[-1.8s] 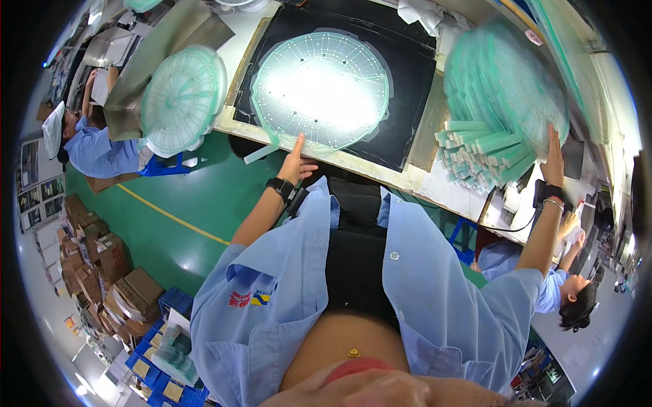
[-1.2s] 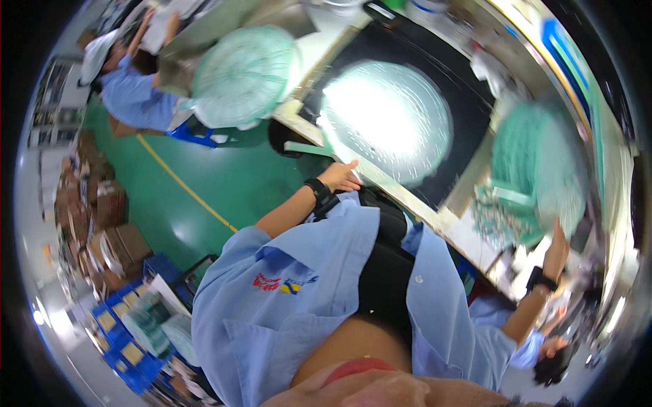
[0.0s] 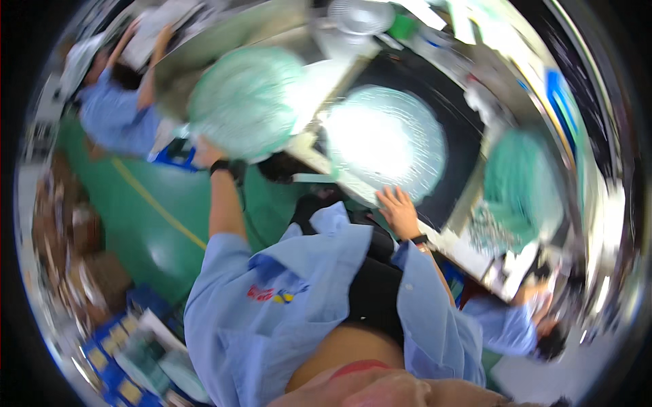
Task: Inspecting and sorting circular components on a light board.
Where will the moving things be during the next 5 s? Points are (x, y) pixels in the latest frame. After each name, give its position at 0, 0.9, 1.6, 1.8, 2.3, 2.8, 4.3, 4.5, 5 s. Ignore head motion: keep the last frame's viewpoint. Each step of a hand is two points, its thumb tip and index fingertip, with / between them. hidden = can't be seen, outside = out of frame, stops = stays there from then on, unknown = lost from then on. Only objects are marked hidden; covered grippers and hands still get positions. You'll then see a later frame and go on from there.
round translucent green circuit film: (385, 146) (374, 141) (378, 148) (310, 107) (249, 101) stops
round translucent green circuit film: (532, 185) (532, 185) (542, 186) (502, 162) (399, 147) (398, 150) (393, 149) stops
left hand: (212, 139)/(202, 141) (317, 202)/(314, 199) (334, 181)/(334, 186) (253, 152)/(254, 145) (228, 141)/(205, 163) (218, 135)/(193, 147) (366, 187)/(365, 202) (367, 188)/(366, 200) (350, 184)/(350, 194)
right hand: (383, 211)/(379, 192) (547, 249)/(553, 223) (535, 239)/(537, 229) (488, 211)/(488, 199) (384, 207)/(385, 190) (389, 207)/(390, 190) (546, 233)/(552, 210) (544, 239)/(549, 215) (524, 223)/(528, 209)

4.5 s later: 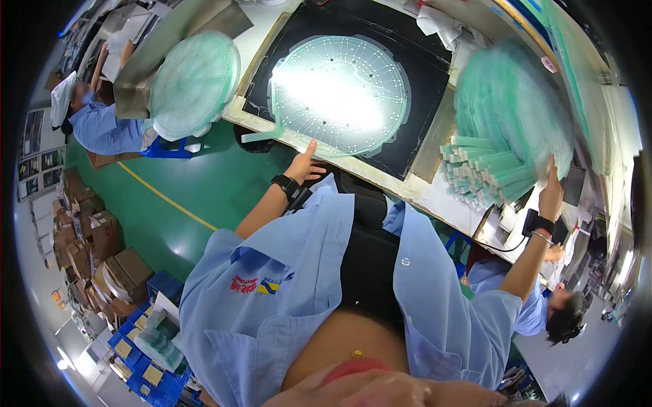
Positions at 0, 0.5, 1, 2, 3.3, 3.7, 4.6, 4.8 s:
round translucent green circuit film: (340, 96) (336, 100) (238, 93) (247, 85) (195, 90) (195, 88) stops
round translucent green circuit film: (528, 110) (511, 92) (363, 95) (376, 106) (377, 104) (362, 98) (340, 95) (340, 95)
left hand: (314, 140)/(323, 154) (294, 139)/(301, 149) (196, 131)/(203, 128) (230, 135)/(238, 140) (184, 134)/(191, 135) (181, 128)/(176, 140) (221, 173)/(220, 173) (264, 179)/(270, 182)
right hand: (550, 187)/(553, 154) (505, 157)/(507, 137) (362, 160)/(352, 143) (364, 181)/(365, 146) (358, 169)/(357, 142) (347, 164)/(342, 142) (434, 153)/(436, 136) (540, 171)/(543, 152)

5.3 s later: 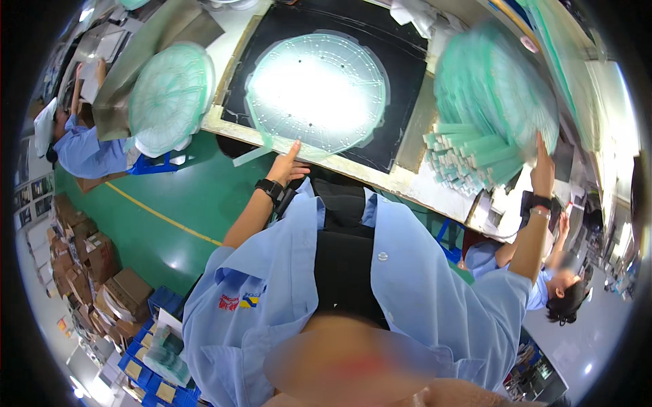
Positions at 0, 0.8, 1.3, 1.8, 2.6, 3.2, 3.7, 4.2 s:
round translucent green circuit film: (317, 94) (173, 100) (170, 99) (170, 99) (170, 99) (170, 99) hidden hidden
round translucent green circuit film: (509, 90) (506, 86) (391, 42) (317, 90) (315, 91) (241, 102) (174, 99) (170, 99)
round translucent green circuit film: hidden hidden hidden (493, 79) (496, 91) (498, 78) (305, 100) (302, 98)
left hand: (300, 143)/(306, 157) (155, 141)/(154, 146) (164, 135)/(166, 152) (162, 161)/(174, 162) (268, 123)/(249, 140) (204, 150)/(211, 146) (152, 136)/(149, 149) (165, 139)/(174, 152)
right hand: (541, 165)/(539, 132) (487, 133)/(485, 118) (378, 121)/(362, 103) (307, 163)/(306, 148) (466, 136)/(479, 109) (473, 116)/(473, 91) (331, 159)/(311, 143) (327, 170)/(307, 147)

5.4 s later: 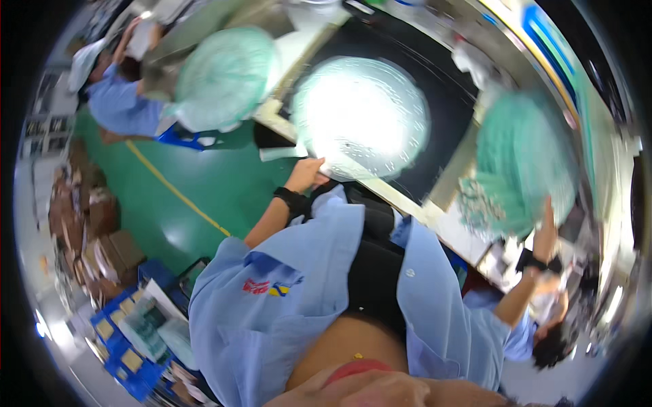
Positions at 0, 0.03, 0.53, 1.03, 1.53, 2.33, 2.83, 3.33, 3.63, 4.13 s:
round translucent green circuit film: (361, 118) (358, 116) (231, 78) (224, 80) (226, 78) (226, 78) (226, 78) (226, 78) hidden hidden
round translucent green circuit film: (540, 158) (540, 160) (412, 104) (366, 105) (368, 106) (368, 106) (368, 108) (353, 117) (238, 86) (226, 80)
round translucent green circuit film: hidden hidden (539, 151) (539, 151) (539, 151) (539, 151) (540, 153) (547, 152) (476, 105) (381, 105)
left hand: (313, 155)/(317, 164) (310, 151)/(313, 156) (198, 112)/(198, 119) (202, 120)/(206, 125) (225, 148)/(227, 149) (324, 147)/(293, 142) (338, 161)/(335, 165) (306, 149)/(308, 153) (207, 124)/(209, 126) (216, 111)/(205, 130)
right hand: (543, 217)/(547, 189) (541, 223)/(546, 195) (415, 165)/(405, 139) (366, 168)/(361, 143) (427, 171)/(431, 153) (554, 225)/(560, 193) (552, 231)/(559, 200) (552, 225)/(554, 198) (477, 179)/(469, 149) (371, 172)/(364, 151)

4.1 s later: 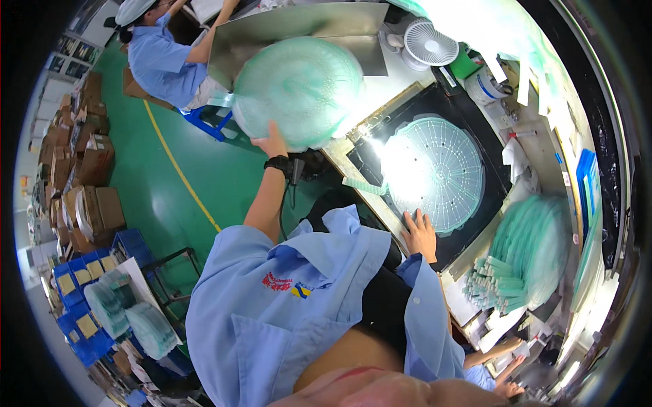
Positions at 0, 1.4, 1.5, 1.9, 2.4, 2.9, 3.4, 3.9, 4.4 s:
round translucent green circuit film: (433, 175) (424, 174) (420, 177) (349, 136) (298, 95) stops
round translucent green circuit film: (545, 247) (541, 250) (542, 254) (524, 223) (439, 183) (439, 184) (436, 183) (430, 181) (426, 188)
left hand: (273, 120)/(250, 133) (384, 201)/(353, 192) (377, 205)/(362, 204) (283, 153)/(287, 150) (241, 108)/(224, 117) (256, 125)/(239, 140) (264, 128)/(267, 131) (365, 210)/(352, 209) (378, 208)/(372, 209)
right hand: (405, 233)/(408, 213) (526, 308)/(541, 288) (523, 314)/(535, 292) (495, 262)/(500, 247) (410, 235)/(415, 215) (410, 236)/(416, 215) (414, 236)/(421, 216) (528, 306)/(544, 285) (528, 307)/(543, 286)

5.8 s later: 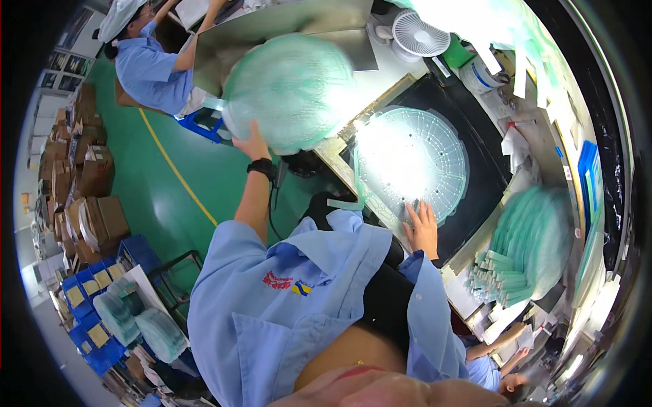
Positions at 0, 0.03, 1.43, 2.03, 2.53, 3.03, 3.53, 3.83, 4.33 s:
round translucent green circuit film: (411, 166) (411, 166) (406, 164) (411, 165) (410, 164) (336, 130) (289, 96) (287, 91) (287, 91)
round translucent green circuit film: (546, 240) (546, 240) (546, 240) (546, 240) (546, 240) (546, 240) (552, 238) (473, 178) (429, 172)
left hand: (247, 119)/(230, 131) (253, 119)/(233, 131) (380, 208)/(372, 216) (378, 201)/(365, 222) (377, 205)/(367, 223) (274, 148)/(277, 144) (277, 134)/(257, 147) (266, 120)/(251, 139) (257, 134)/(256, 145)
right hand: (405, 224)/(407, 206) (407, 223)/(409, 204) (526, 296)/(542, 276) (425, 240)/(435, 223) (436, 286)/(439, 281) (538, 288)/(549, 266) (532, 279)/(536, 260) (466, 231)/(466, 208) (413, 219)/(420, 203)

